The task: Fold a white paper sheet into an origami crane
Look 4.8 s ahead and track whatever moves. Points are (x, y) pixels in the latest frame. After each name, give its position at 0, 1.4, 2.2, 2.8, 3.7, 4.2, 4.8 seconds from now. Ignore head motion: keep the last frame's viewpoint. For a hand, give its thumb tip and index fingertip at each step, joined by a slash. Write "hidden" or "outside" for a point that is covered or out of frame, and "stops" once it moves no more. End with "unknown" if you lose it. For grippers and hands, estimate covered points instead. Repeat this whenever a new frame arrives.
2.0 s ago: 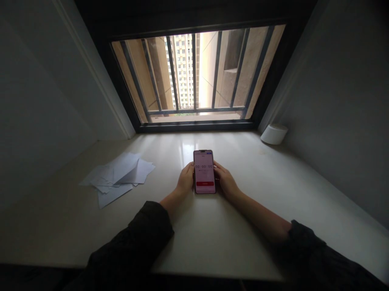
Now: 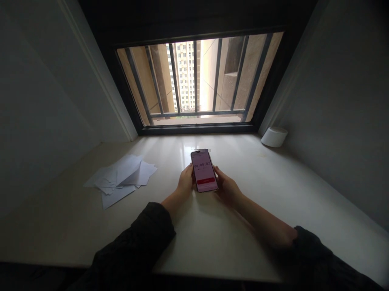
smartphone in a white case: (204, 171) hidden (327, 199) stops
white square paper sheet: (128, 170) (175, 163) (204, 166) (207, 167) (205, 167) (208, 165) (207, 169)
left hand: (193, 163)/(200, 167) (167, 160)/(171, 161) (199, 174)/(204, 172) (197, 170)/(191, 162) (199, 174)/(196, 161) (203, 175)/(199, 160) (203, 171)/(202, 170)

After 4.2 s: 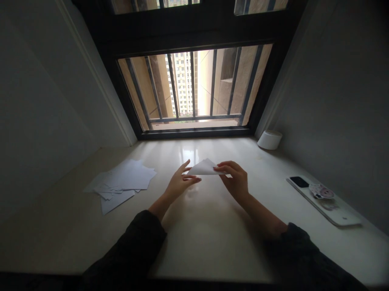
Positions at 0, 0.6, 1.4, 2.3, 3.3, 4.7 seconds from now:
white square paper sheet: (204, 168) (202, 172) (202, 174) (204, 177) (201, 183) (204, 175)
left hand: (199, 178)/(196, 163) (199, 174)/(199, 174) (198, 174)/(196, 165) (201, 176)/(199, 168) (201, 179)/(200, 174) (197, 171)/(197, 174)
right hand: (219, 171)/(214, 170) (210, 171)/(209, 166) (210, 174)/(208, 166) (209, 176)/(207, 167) (208, 179)/(203, 172) (206, 177)/(207, 183)

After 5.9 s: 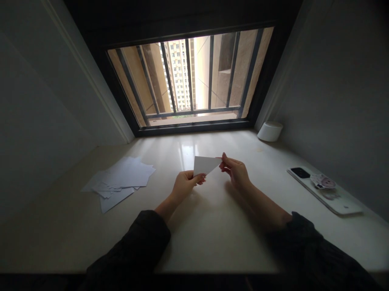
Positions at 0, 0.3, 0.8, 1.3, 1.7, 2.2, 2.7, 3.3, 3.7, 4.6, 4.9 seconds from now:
white square paper sheet: (204, 165) (203, 165) (203, 163) (199, 160) (198, 161) (198, 160) (199, 158) (199, 166) (199, 171) (201, 164) (194, 159)
left hand: (205, 175)/(205, 179) (203, 174)/(203, 178) (195, 168)/(194, 170) (197, 166)/(198, 171) (184, 158)/(185, 159) (182, 158)/(183, 159) (181, 157)/(184, 158) (190, 162)/(190, 163) (192, 162)/(193, 159) (193, 169)/(195, 167) (183, 161)/(185, 161)
right hand: (223, 154)/(219, 162) (233, 150)/(222, 152) (209, 167)/(212, 171) (203, 170)/(204, 174) (202, 170)/(203, 174) (201, 170)/(202, 174) (204, 167)/(204, 171) (208, 162)/(206, 166) (204, 167)/(208, 170) (213, 161)/(210, 158) (209, 165)/(205, 160)

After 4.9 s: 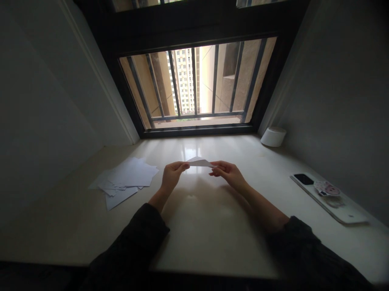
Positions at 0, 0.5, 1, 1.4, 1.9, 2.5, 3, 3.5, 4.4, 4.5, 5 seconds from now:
white square paper sheet: (199, 162) (203, 160) (201, 164) (202, 170) (204, 171) (203, 172) (203, 172) (210, 169) (206, 169) stops
left hand: (188, 164)/(190, 164) (191, 164)/(191, 164) (194, 165)/(190, 155) (201, 169)/(200, 161) (202, 170)/(199, 161) (201, 169)/(198, 160) (200, 169)/(198, 162) (203, 167)/(200, 160) (200, 166)/(198, 163) (203, 168)/(201, 160) (210, 177)/(210, 179)
right hand: (213, 169)/(209, 164) (216, 165)/(214, 166) (212, 168)/(212, 169) (209, 171)/(207, 163) (210, 172)/(208, 164) (210, 172)/(208, 165) (209, 172)/(210, 160) (205, 172)/(204, 172) (207, 173)/(210, 180) (208, 172)/(211, 179) (214, 166)/(216, 174)

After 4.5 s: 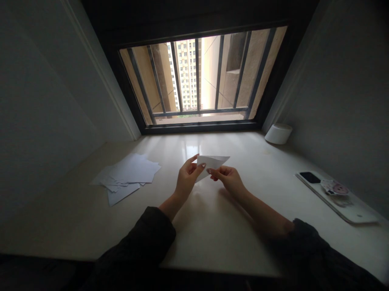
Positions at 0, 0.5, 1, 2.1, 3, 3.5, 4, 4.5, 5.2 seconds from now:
white square paper sheet: (208, 165) (208, 164) (206, 165) (201, 158) (199, 160) (199, 160) (203, 158) (202, 161) (205, 165)
left hand: (205, 165)/(202, 158) (212, 175)/(212, 177) (207, 174)/(207, 177) (201, 166)/(202, 168) (186, 156)/(186, 157) (180, 155)/(182, 157) (189, 160)/(185, 150) (194, 164)/(194, 157) (198, 168)/(198, 159)
right hand: (210, 170)/(213, 177) (216, 164)/(218, 172) (233, 152)/(226, 154) (207, 171)/(212, 178) (205, 173)/(210, 179) (205, 174)/(210, 180) (211, 168)/(213, 174) (215, 164)/(211, 170) (214, 164)/(212, 167)

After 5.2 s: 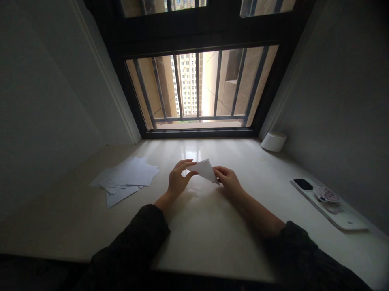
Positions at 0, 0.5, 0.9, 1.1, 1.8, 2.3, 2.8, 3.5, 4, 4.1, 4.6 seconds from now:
left hand: (197, 172)/(198, 163) (199, 175)/(199, 170) (198, 174)/(196, 172) (195, 170)/(194, 171) (193, 166)/(191, 169) (193, 167)/(190, 171) (197, 169)/(189, 160) (202, 173)/(201, 165) stops
right hand: (212, 169)/(210, 171) (214, 167)/(213, 169) (217, 165)/(218, 162) (217, 167)/(212, 166) (212, 170)/(210, 171) (214, 168)/(213, 169) (216, 166)/(219, 164) (209, 173)/(209, 165) stops

